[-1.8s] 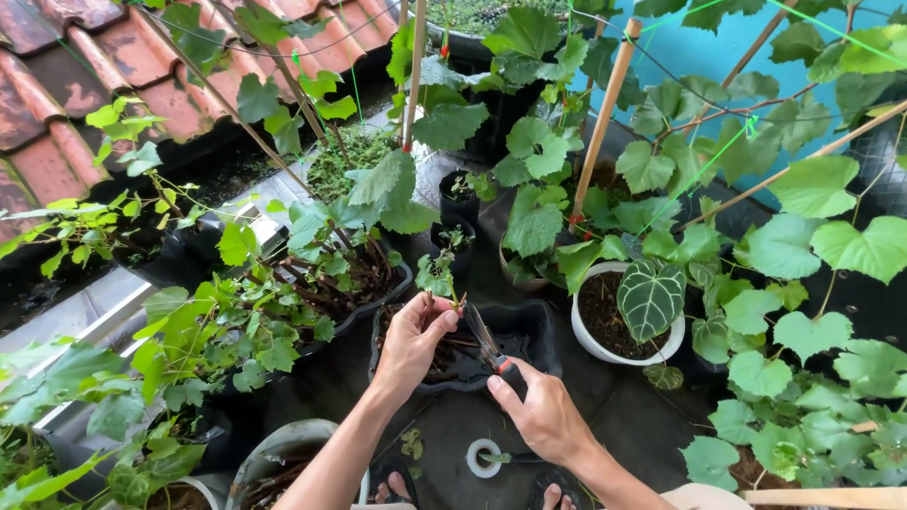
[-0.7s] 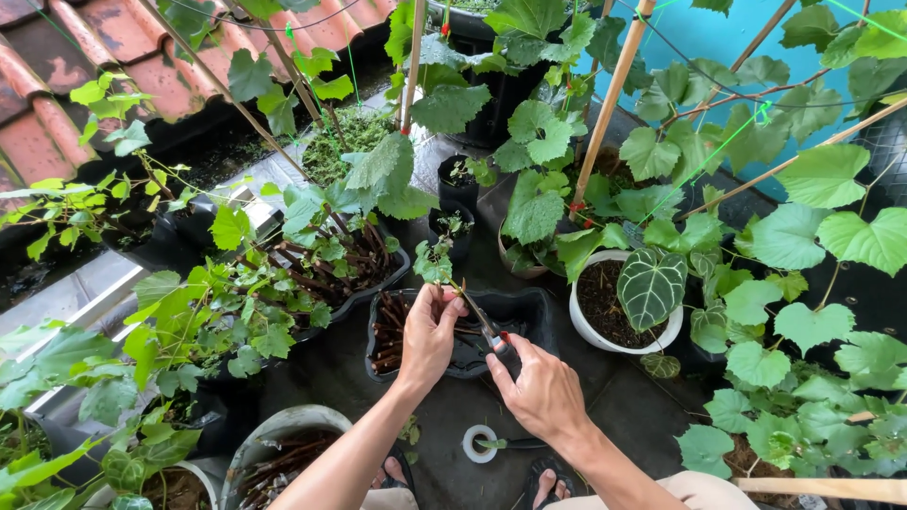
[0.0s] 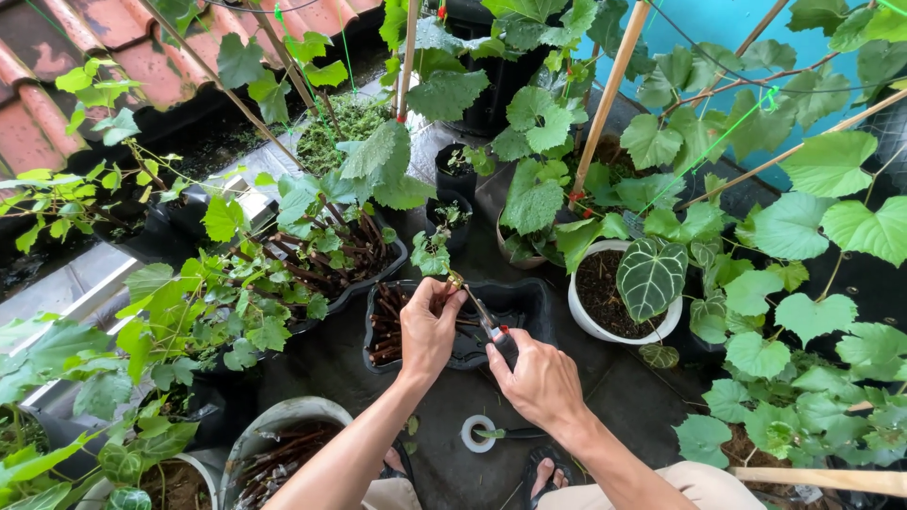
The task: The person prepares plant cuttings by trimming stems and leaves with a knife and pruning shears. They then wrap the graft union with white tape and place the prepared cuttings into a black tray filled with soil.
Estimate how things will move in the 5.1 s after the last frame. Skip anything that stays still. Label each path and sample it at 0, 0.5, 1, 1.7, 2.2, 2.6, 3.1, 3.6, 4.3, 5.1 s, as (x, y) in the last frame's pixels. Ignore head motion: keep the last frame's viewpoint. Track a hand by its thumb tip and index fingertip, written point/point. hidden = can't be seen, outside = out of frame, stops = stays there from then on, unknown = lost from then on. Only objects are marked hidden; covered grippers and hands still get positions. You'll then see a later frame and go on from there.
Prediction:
right hand: (492, 348)/(504, 340) (492, 347)/(501, 336) (491, 349)/(513, 366) (494, 357)/(508, 354) (503, 351)/(503, 334) (505, 350)/(507, 342) (504, 348)/(509, 341) (504, 342)/(516, 340) (503, 351)/(516, 354) (505, 348)/(510, 352)

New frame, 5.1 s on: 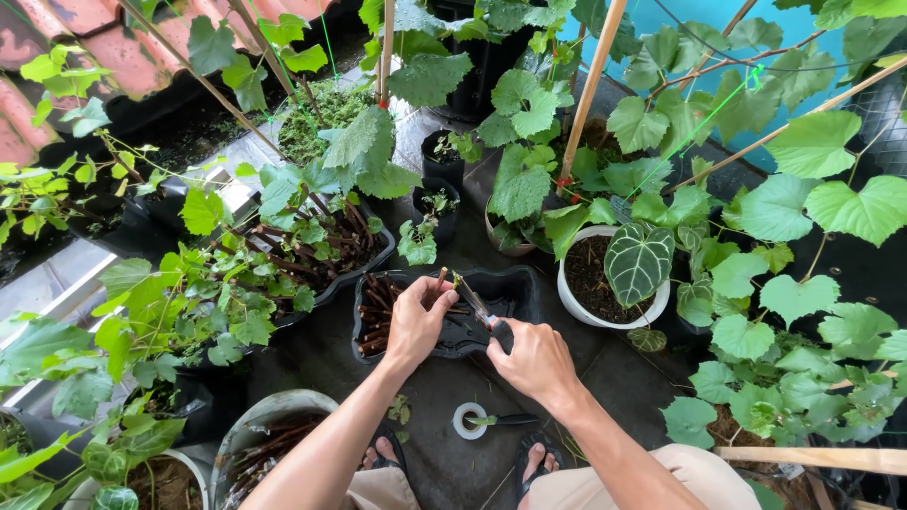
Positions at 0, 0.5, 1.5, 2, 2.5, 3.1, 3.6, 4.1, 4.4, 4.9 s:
left hand: (452, 294)/(453, 290) (442, 284)/(440, 279) (449, 292)/(450, 284) (441, 284)/(442, 276) (440, 282)/(452, 274) (452, 287)/(461, 282) (459, 290)/(462, 284) (458, 286)/(464, 281) (454, 288)/(460, 280) (438, 280)/(445, 273)
right hand: (492, 337)/(498, 341) (480, 339)/(488, 364) (478, 339)/(491, 371) (484, 333)/(495, 364) (482, 339)/(496, 374) (481, 339)/(499, 379) (483, 338)/(500, 374) stops

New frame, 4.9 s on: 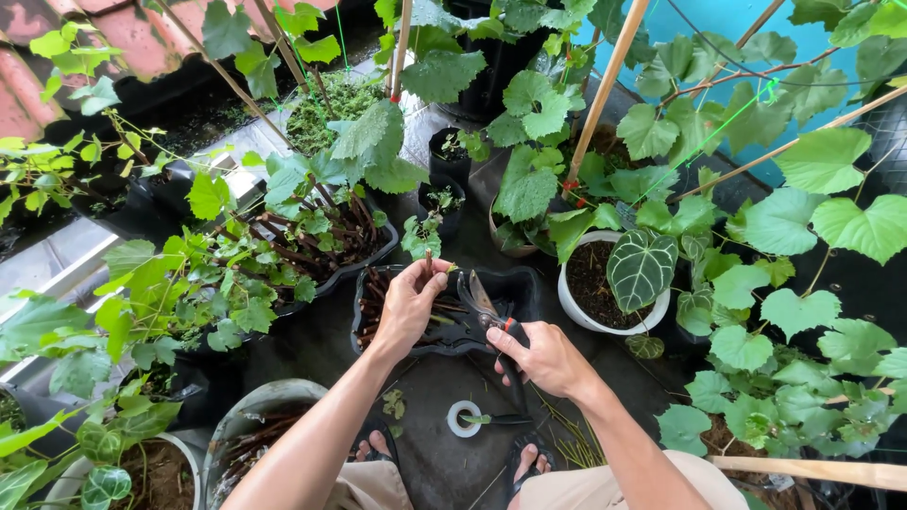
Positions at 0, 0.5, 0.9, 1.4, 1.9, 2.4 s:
black-handled pruning shears: (500, 326) (498, 329) (489, 382) (512, 389) stops
right hand: (485, 330)/(497, 368) (480, 329)/(494, 370) (479, 385)/(508, 391) (508, 410)/(496, 389) (486, 409)/(488, 411) (481, 414)/(482, 407)

